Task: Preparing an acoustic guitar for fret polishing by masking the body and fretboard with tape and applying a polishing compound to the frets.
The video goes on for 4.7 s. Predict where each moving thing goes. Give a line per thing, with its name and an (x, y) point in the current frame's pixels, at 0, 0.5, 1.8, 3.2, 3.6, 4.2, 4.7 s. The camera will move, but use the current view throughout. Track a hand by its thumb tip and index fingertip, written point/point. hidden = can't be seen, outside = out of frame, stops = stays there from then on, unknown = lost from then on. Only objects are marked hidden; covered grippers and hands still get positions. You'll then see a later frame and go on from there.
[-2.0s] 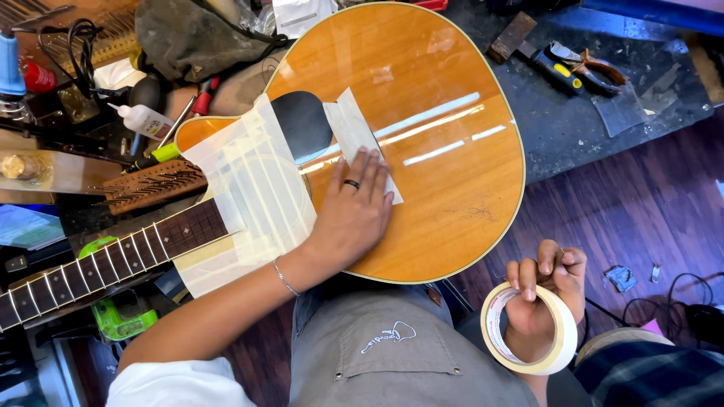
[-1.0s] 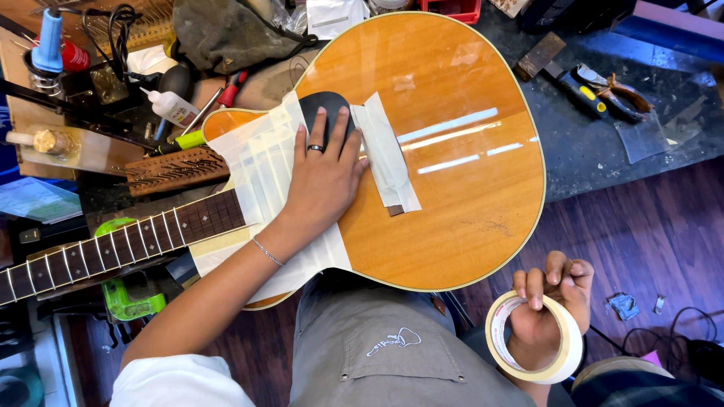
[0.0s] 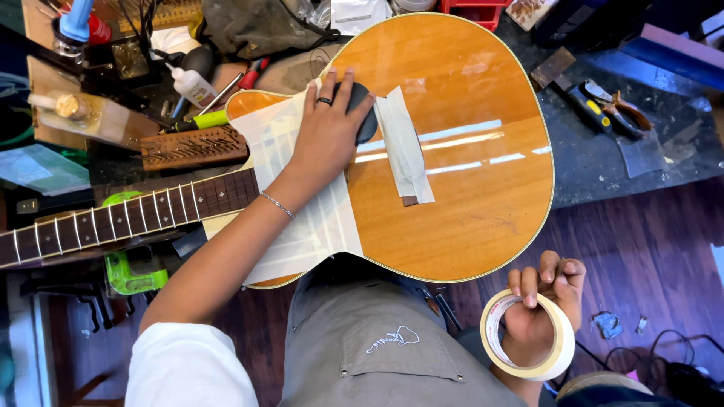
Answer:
roll of cream masking tape: (527, 335) (490, 298) (3, 352) (99, 170) (114, 169) stops
small gray metal blade: hidden hidden (125, 250) (218, 261) (229, 258) (224, 263) (224, 263)
left hand: (346, 130)/(371, 97) (366, 216)/(385, 201) outside (81, 164)/(87, 157) (89, 172)/(94, 159) (55, 176)/(56, 155) (106, 250)/(98, 200)
right hand: (554, 278)/(566, 273) (511, 241)/(519, 226) (125, 261)/(126, 239) (214, 263)/(222, 254) (219, 266)/(232, 252) (213, 280)/(237, 253) (214, 280)/(216, 261)

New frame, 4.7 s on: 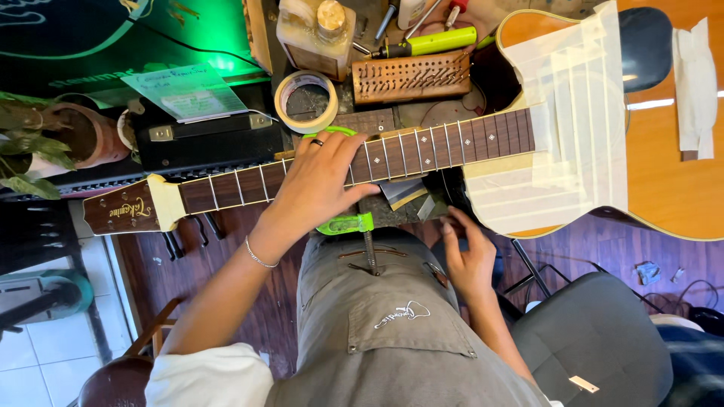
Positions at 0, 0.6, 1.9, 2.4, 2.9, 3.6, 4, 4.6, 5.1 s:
small white squeeze bottle with nozzle: (413, 10) (413, 10) outside outside (540, 181) (554, 179) (582, 179) (581, 190) (553, 168)
left hand: (368, 192)/(364, 137) (388, 191)/(368, 140) (386, 140)/(374, 132) (378, 129)/(373, 113) (546, 191)/(532, 145) (543, 169)/(532, 133) (575, 171)/(564, 147) (491, 123)/(486, 111) (486, 118)/(479, 99)
right hand: (447, 226)/(450, 207) (454, 234)/(458, 210) (436, 17)/outside (458, 6)/outside (540, 196)/(524, 166) (554, 205)/(566, 169) (573, 199)/(573, 177) (554, 184)/(580, 165) (527, 157)/(555, 138)

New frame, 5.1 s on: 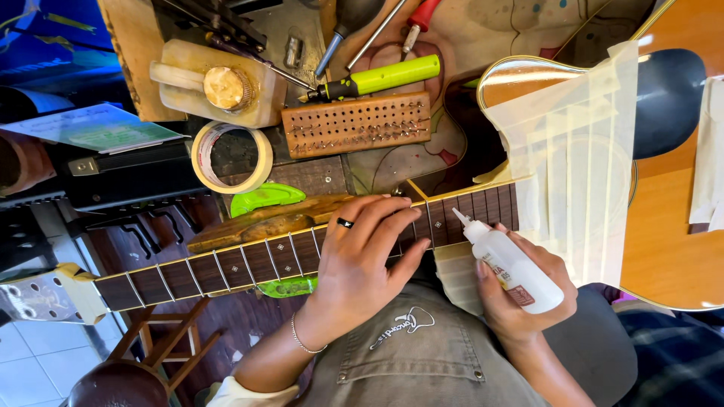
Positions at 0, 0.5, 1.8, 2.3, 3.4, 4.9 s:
small white squeeze bottle with nozzle: (514, 268) (500, 266) (494, 264) (494, 264) (492, 263) (495, 277)
left hand: (426, 237)/(417, 213) (434, 249)/(426, 219) stops
right hand: (482, 261)/(517, 238) (468, 260)/(507, 239) (463, 254)/(502, 235) (464, 253)/(502, 236) (461, 253)/(500, 234) (463, 265)/(504, 249)

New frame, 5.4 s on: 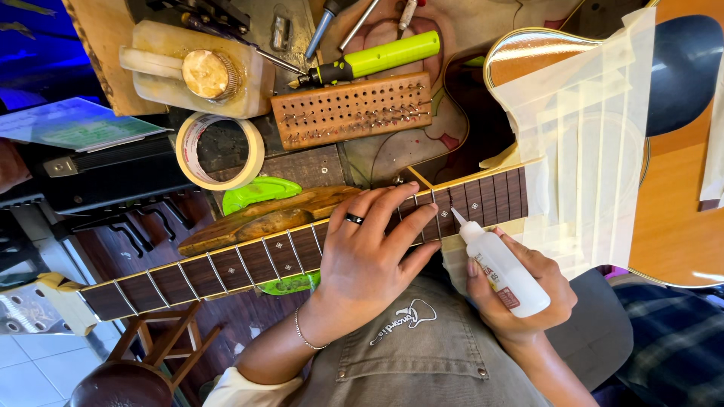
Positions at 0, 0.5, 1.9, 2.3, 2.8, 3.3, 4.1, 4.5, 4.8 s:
small white squeeze bottle with nozzle: (506, 271) (507, 276) (507, 288) stops
right hand: (472, 261)/(513, 240) (473, 265)/(513, 244) (475, 275)/(512, 255) (475, 277)/(512, 258) stops

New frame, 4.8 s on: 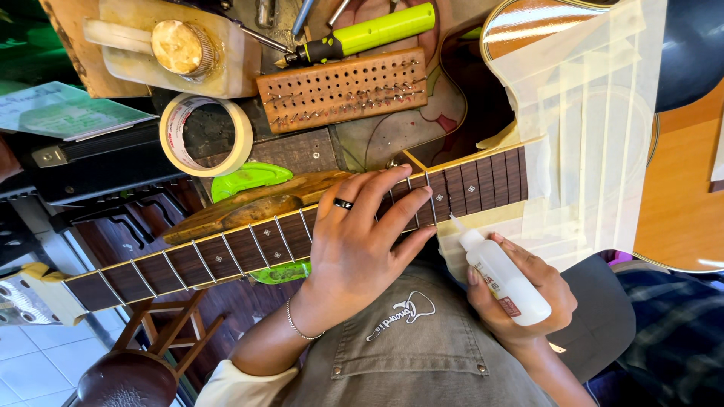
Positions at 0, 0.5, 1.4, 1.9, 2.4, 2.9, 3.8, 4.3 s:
small white squeeze bottle with nozzle: (506, 278) (508, 281) (508, 278) (507, 275) (513, 262) (509, 260) (509, 263) (510, 250)
right hand: (474, 268)/(509, 245) (475, 266)/(506, 244) (475, 267)/(511, 247) (473, 266)/(512, 242) (479, 254)/(520, 233) (476, 253)/(516, 232) (475, 255)/(516, 233) (476, 242)/(518, 221)

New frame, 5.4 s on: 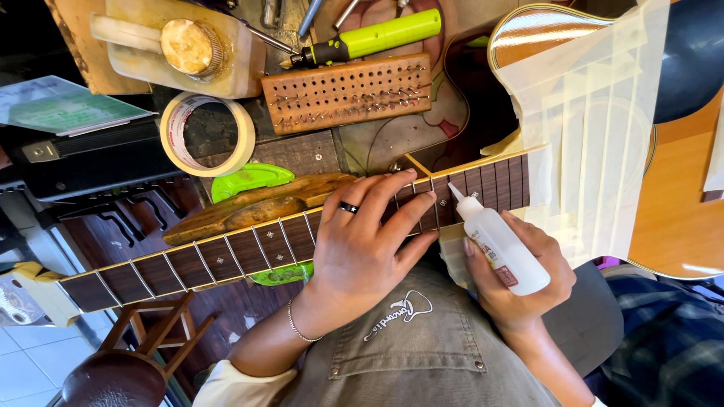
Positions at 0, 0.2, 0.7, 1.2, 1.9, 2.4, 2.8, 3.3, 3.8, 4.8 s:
small white squeeze bottle with nozzle: (503, 248) (507, 251) (506, 253) (506, 245) (505, 255) (509, 270) (508, 277) (508, 283) (511, 284) (520, 299)
left hand: (438, 225)/(427, 197) (438, 226)/(427, 197) (436, 226)/(428, 196) (438, 225)/(427, 196) (437, 226)/(428, 198) (437, 225)/(428, 198) (438, 226)/(428, 198) (439, 228)/(428, 199) (438, 228)/(428, 197) (488, 327)/(481, 280)
right hand: (472, 241)/(512, 219) (475, 245)/(515, 223) (475, 245)/(515, 226) (475, 238)/(517, 218) (473, 248)/(514, 227) (477, 261)/(515, 242) (476, 269)/(514, 250) (478, 276)/(514, 255) (481, 277)/(517, 255) (498, 322)/(490, 276)

